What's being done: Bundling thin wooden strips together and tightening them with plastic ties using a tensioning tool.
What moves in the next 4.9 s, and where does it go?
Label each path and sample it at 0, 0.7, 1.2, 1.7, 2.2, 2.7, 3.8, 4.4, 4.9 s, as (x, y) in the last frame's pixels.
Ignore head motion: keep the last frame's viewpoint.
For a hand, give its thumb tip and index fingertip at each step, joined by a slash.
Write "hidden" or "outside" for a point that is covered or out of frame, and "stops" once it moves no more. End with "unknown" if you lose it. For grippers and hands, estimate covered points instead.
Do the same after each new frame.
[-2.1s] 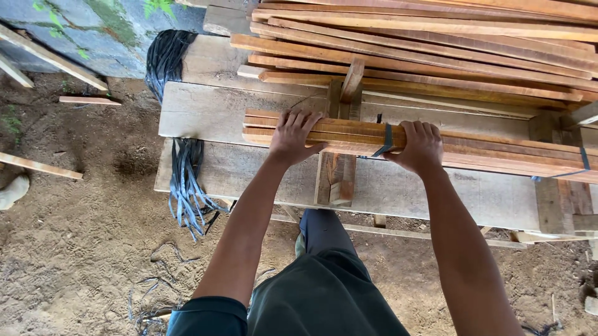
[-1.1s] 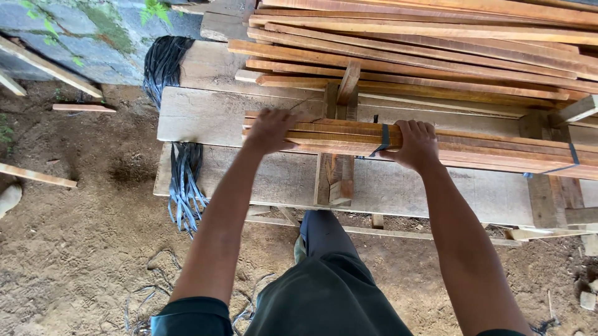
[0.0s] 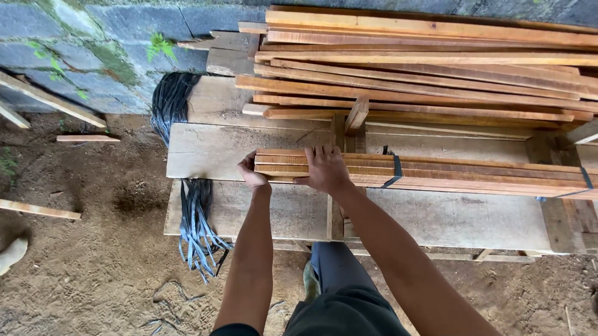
tied bundle of wooden strips: (491, 177) (492, 174) (493, 180) (496, 183) (496, 181) (487, 182) (494, 195) (484, 174) (481, 175)
left hand: (242, 161)/(253, 156) (248, 152)/(257, 148) (271, 154)/(250, 144) (338, 158)/(315, 147) (437, 195)/(425, 161) (440, 193)/(423, 164) (446, 205)/(425, 177) (437, 164)/(424, 146) (436, 165)/(422, 147)
right hand: (293, 182)/(311, 149) (289, 176)/(311, 149) (313, 184)/(312, 146) (387, 189)/(392, 155) (502, 196)/(506, 162) (513, 195)/(529, 171) (524, 212)/(533, 186) (519, 172)/(530, 153) (516, 173)/(527, 154)

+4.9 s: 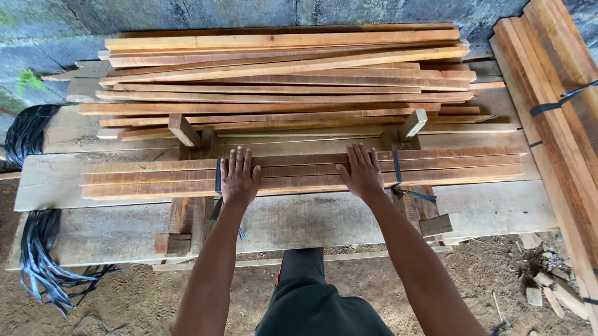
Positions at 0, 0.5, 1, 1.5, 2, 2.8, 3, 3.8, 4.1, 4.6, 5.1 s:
tied bundle of wooden strips: (306, 173) (304, 172) (305, 173) (302, 160) (302, 160) (302, 166) (301, 166) (302, 167) (303, 180) (306, 187) (307, 175)
left hand: (259, 167)/(249, 151) (250, 181)/(253, 161) (243, 186)/(254, 159) (246, 180)/(246, 145) (290, 176)/(292, 145) (254, 185)/(245, 155) (256, 185)/(246, 156) (260, 186)/(250, 155) (258, 200)/(248, 170) (256, 204)/(251, 168) (259, 183)/(243, 161)
right hand: (337, 168)/(348, 148) (349, 186)/(343, 157) (354, 189)/(345, 157) (356, 178)/(358, 143) (310, 177)/(305, 143) (351, 178)/(359, 149) (349, 179)/(359, 150) (345, 180)/(361, 153) (346, 193)/(362, 168) (344, 195)/(352, 168) (343, 168)/(354, 153)

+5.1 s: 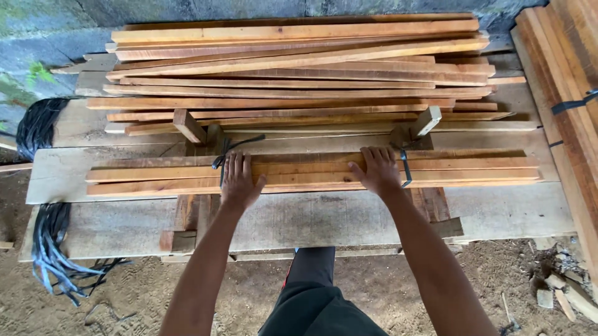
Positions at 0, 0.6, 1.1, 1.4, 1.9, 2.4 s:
tied bundle of wooden strips: (313, 172) (308, 161) stops
left hand: (264, 180)/(248, 156) (264, 164)/(258, 141) (266, 162)/(259, 139) (265, 162)/(258, 140) (265, 160)/(256, 141) (253, 175)/(242, 171)
right hand: (350, 164)/(361, 149) (352, 150)/(359, 136) (356, 146)/(360, 132) (357, 145)/(360, 133) (352, 149)/(358, 138) (344, 134)/(360, 145)

